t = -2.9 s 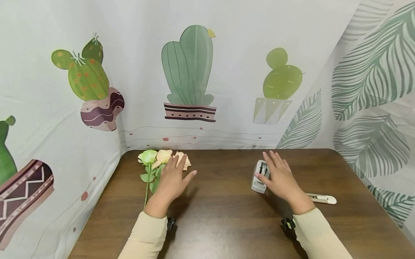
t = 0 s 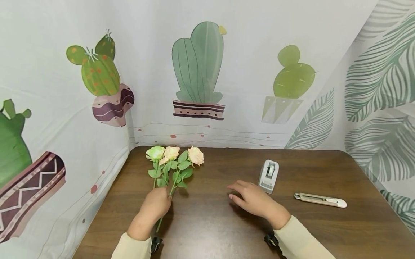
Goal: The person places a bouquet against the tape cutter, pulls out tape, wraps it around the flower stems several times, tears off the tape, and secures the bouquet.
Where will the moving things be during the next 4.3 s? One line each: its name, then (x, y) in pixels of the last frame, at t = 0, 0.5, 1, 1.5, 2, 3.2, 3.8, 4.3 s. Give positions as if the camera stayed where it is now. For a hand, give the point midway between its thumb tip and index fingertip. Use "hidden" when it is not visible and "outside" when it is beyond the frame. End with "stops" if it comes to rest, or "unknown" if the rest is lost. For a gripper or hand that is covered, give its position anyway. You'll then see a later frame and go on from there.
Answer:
peach rose with leafy stem: (181, 176) (192, 170) (206, 166) (217, 167) (218, 172) (224, 174) (227, 173) (229, 170)
left hand: (163, 198) (174, 193) (187, 193) (196, 196) (200, 201) (209, 203) (174, 187) (159, 190)
right hand: (224, 190) (219, 190) (213, 185) (211, 182) (215, 182) (219, 183) (222, 179) (225, 177)

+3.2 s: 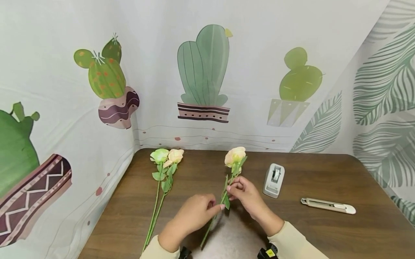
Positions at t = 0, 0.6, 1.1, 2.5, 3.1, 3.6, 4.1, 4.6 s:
peach rose with leafy stem: (169, 178) (169, 178) (169, 178) (169, 176) (171, 172) (175, 167) (184, 165) (195, 167)
left hand: (214, 207) (178, 190) (163, 192) (158, 196) (157, 193) (165, 188) (174, 188) (183, 190)
right hand: (223, 186) (227, 182) (229, 181) (228, 181) (228, 182) (227, 182) stops

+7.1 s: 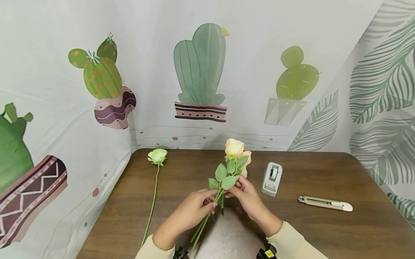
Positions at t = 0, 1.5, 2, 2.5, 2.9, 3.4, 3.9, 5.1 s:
peach rose with leafy stem: (224, 178) (233, 182) stops
pale green rose: (157, 181) (157, 181) (157, 181) (157, 181) (157, 181) (157, 181) (153, 181) (169, 169)
left hand: (214, 197) (213, 198) (204, 191) (174, 181) (162, 181) (153, 191) (148, 196) (164, 185)

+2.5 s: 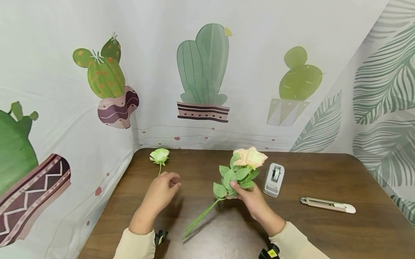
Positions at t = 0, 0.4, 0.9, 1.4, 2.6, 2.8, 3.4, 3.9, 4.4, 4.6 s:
pale green rose: (160, 172) (160, 172) (160, 172) (157, 181) (176, 168) (181, 169) (200, 170) (214, 174) (222, 176) (223, 176)
left hand: (176, 181) (164, 181) (155, 191) (150, 195) (167, 185) (172, 185) (189, 187) (202, 191) (207, 196) (209, 196)

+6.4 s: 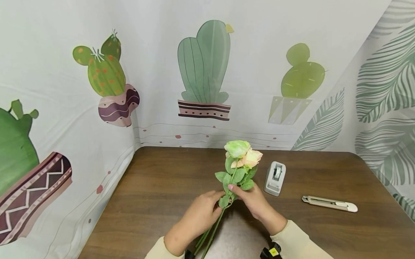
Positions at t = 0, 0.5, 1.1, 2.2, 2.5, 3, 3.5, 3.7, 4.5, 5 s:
peach rose with leafy stem: (236, 181) (237, 180) (236, 180) (231, 180) (225, 177) (212, 172) (202, 168) (200, 168) (192, 165) (193, 167)
peach rose with leafy stem: (235, 182) (236, 180) (236, 181) (229, 181) (222, 178) (210, 171) (200, 168) (198, 168) (193, 165) (193, 166)
pale green rose: (232, 178) (233, 178) (233, 178) (225, 179) (220, 176) (206, 169) (195, 168) (193, 168) (186, 169) (188, 170)
left hand: (219, 198) (214, 201) (221, 211) (224, 212) (223, 206) (217, 194) (212, 187) (212, 186) (211, 182) (212, 199)
right hand: (226, 181) (227, 179) (227, 179) (222, 183) (222, 181) (221, 183) (211, 203) (211, 205) (214, 200) (215, 196)

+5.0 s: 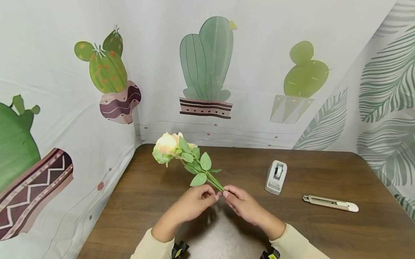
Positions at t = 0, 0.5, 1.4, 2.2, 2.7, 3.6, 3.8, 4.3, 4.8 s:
peach rose with leafy stem: (195, 165) (188, 169) (187, 174) (198, 186) (211, 188) (229, 187) (232, 186) (237, 186) (235, 184)
peach rose with leafy stem: (195, 164) (188, 168) (187, 174) (198, 185) (211, 187) (229, 186) (232, 185) (237, 185) (235, 183)
pale green rose: (189, 168) (183, 174) (184, 182) (194, 192) (206, 193) (224, 191) (226, 190) (232, 190) (232, 187)
left hand: (213, 197) (216, 187) (212, 191) (228, 193) (242, 195) (260, 196) (263, 195) (266, 192) (266, 190)
right hand: (216, 194) (217, 199) (225, 197) (243, 195) (253, 196) (266, 196) (271, 198) (275, 195) (275, 193)

